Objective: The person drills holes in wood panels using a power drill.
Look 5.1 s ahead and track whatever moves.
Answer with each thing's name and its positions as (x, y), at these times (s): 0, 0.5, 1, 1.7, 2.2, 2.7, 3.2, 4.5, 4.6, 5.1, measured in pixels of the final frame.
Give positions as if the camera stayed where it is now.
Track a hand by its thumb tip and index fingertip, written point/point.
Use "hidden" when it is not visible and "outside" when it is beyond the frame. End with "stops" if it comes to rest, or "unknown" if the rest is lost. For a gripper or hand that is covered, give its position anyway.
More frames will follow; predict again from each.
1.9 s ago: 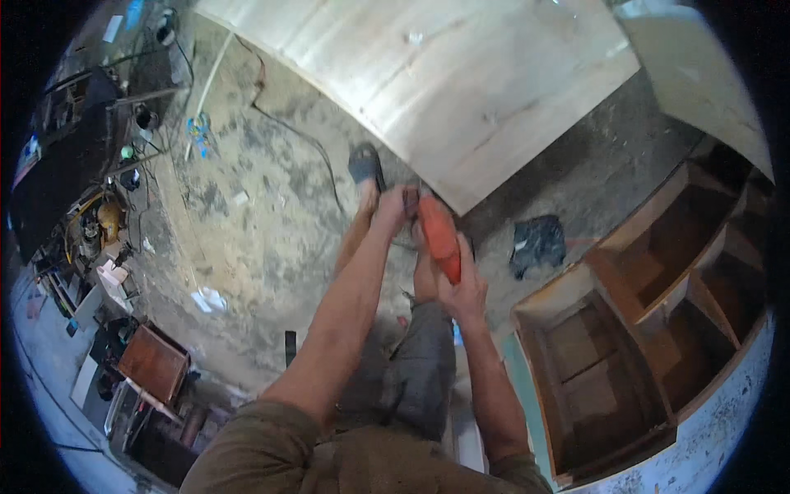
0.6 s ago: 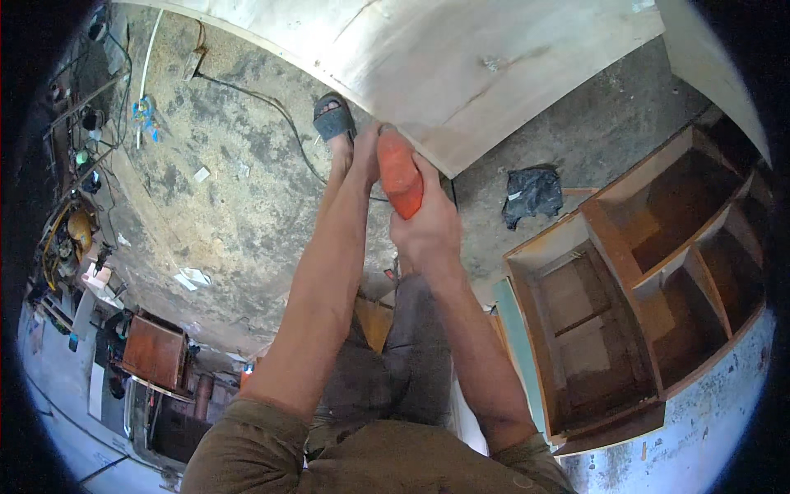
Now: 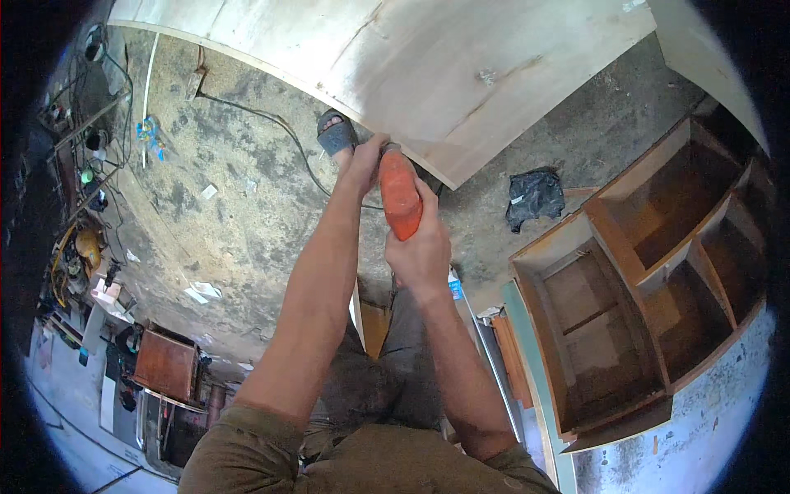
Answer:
orange power drill: (399, 193) (389, 197) (400, 203) (472, 249) (474, 242) (471, 241) (478, 251) (468, 235) (471, 237) (468, 241)
left hand: (388, 133)/(399, 141) (395, 132)/(398, 147) (393, 134)/(395, 145) (425, 183)/(428, 186) (438, 177)/(441, 187) (457, 177)/(452, 181) (450, 181)/(443, 177) (446, 187)/(449, 194) (440, 183)/(441, 189) (513, 198)/(476, 183)
right hand: (402, 221)/(423, 176) (375, 226)/(415, 186) (390, 235)/(426, 195) (464, 275)/(492, 248) (468, 265)/(494, 240) (462, 267)/(489, 239) (471, 281)/(496, 250) (460, 262)/(489, 233) (459, 262)/(493, 234) (454, 266)/(484, 239)

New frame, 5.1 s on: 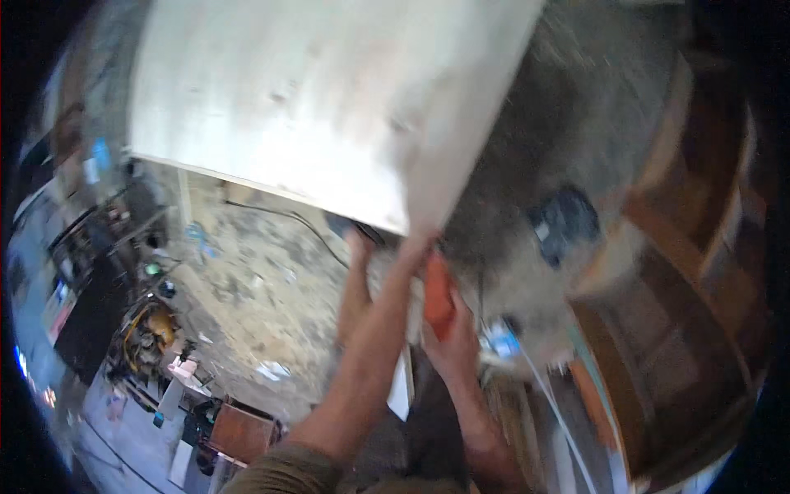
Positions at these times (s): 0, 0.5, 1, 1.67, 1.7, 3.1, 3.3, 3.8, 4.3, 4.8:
orange power drill: (437, 291) (466, 302) (443, 189) (476, 192) (475, 190) (431, 164) (431, 166) (442, 175) (432, 180) (277, 251)
clear plastic container: hidden outside outside outside outside (194, 33) stops
small screw: hidden hidden hidden hidden hidden outside outside (168, 57) (179, 164) hidden
left hand: (449, 233)/(426, 231) (395, 214)/(402, 220) outside outside outside outside outside (200, 46)/(198, 42) (187, 151)/(189, 145) (264, 224)/(279, 220)
right hand: (427, 319)/(455, 286) (473, 334)/(490, 292) (452, 214)/(468, 168) (477, 224)/(497, 186) (478, 222)/(498, 185) (434, 186)/(457, 147) (437, 193)/(456, 145) (445, 200)/(467, 166) (431, 200)/(455, 165) (287, 279)/(291, 239)

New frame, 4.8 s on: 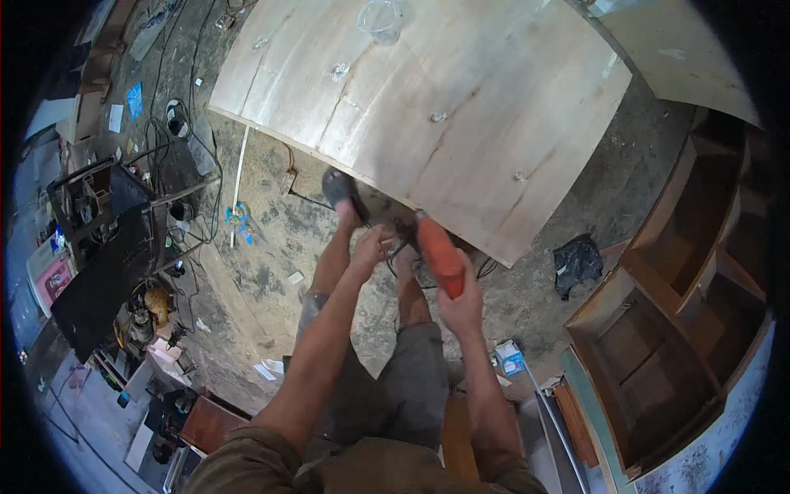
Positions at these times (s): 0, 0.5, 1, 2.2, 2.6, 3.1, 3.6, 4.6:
orange power drill: (439, 254) (395, 234) (393, 229) (378, 225) (369, 228) (312, 179) (302, 175) (295, 172)
left hand: (379, 225)/(387, 225) (381, 194)/(387, 190) (383, 197)/(389, 189) (393, 189)/(394, 194) (373, 185)/(377, 186) (311, 153)/(320, 153) (314, 153)/(319, 157) (324, 154)/(324, 158)
right hand: (442, 279)/(460, 247) (401, 264)/(414, 232) (395, 256)/(413, 225) (372, 253)/(395, 219) (375, 257)/(382, 219) (317, 202)/(325, 167) (309, 200)/(314, 162) (302, 198)/(308, 157)

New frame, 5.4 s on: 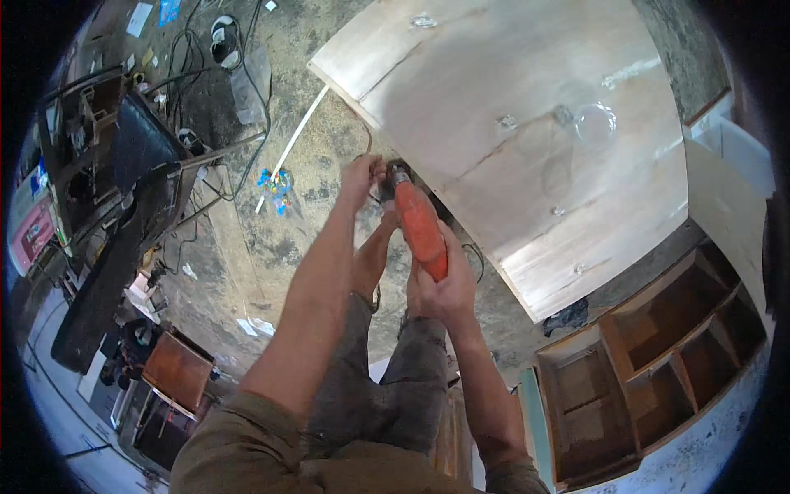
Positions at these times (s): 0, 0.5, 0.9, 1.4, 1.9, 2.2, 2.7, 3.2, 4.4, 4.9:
orange power drill: (420, 226) (401, 177) (399, 174) (361, 167) (362, 168) (368, 170) (391, 211) (471, 375) (445, 413) (508, 416)
left hand: (373, 152)/(379, 155) (361, 127)/(367, 139) (373, 128)/(381, 135) (371, 127)/(378, 136) (383, 128)/(380, 138) (385, 127)/(381, 135) (389, 134)/(389, 143) (583, 123)/(578, 132) (495, 358)/(488, 348) (547, 347)/(540, 340)
right hand: (431, 262)/(444, 220) (411, 211)/(422, 168) (411, 205)/(423, 164) (366, 204)/(384, 150) (368, 211)/(383, 157) (374, 213)/(388, 163) (392, 252)/(409, 205) (460, 389)/(489, 373) (454, 409)/(452, 405) (493, 414)/(493, 410)

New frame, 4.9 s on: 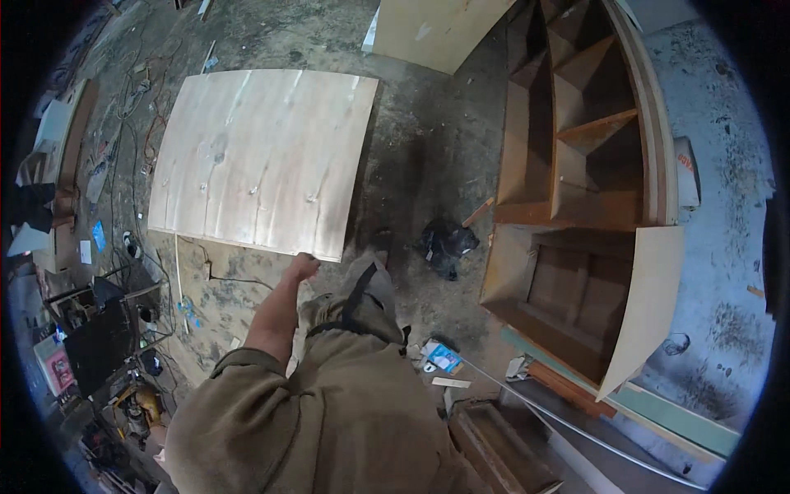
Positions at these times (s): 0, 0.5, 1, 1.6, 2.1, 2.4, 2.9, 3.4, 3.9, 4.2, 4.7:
orange power drill: (421, 361) (486, 307) (511, 218) (446, 99) (385, 94) stops
left hand: (318, 258)/(317, 261) (349, 169)/(351, 174) (336, 274)/(334, 278) (350, 231)/(358, 233) (375, 155)/(379, 160) (373, 113)/(376, 115) (376, 115)/(379, 115) (373, 111)/(375, 114) (375, 124)/(381, 120) (370, 119)/(374, 116) (371, 116)/(376, 116)
right hand: (406, 372)/(407, 369) (478, 301)/(479, 297) (502, 219)/(500, 212) (456, 102)/(448, 87) (400, 92)/(385, 83) (402, 91)/(384, 84) (400, 94)/(386, 85) (400, 95)/(386, 86) (391, 94)/(378, 86) (388, 96)/(375, 86) (395, 96)/(380, 87)

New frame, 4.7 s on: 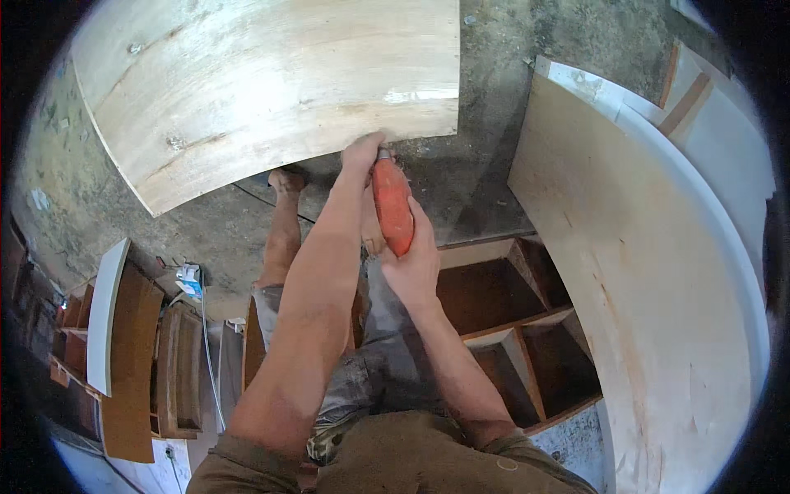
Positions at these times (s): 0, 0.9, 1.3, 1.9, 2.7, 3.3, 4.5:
orange power drill: (391, 204) (336, 224) (310, 222) (308, 215) (310, 215) (290, 212) (288, 219)
left hand: (380, 130)/(386, 135) (288, 169)/(295, 169) (289, 161)/(297, 158) (292, 161)/(298, 163) (286, 162)/(294, 167) (288, 160)/(293, 166) (292, 155)/(301, 160)
right hand: (392, 241)/(414, 197) (360, 257)/(354, 216) (328, 250)/(323, 211) (324, 240)/(321, 202) (323, 240)/(323, 202) (305, 237)/(301, 198) (310, 248)/(299, 206)

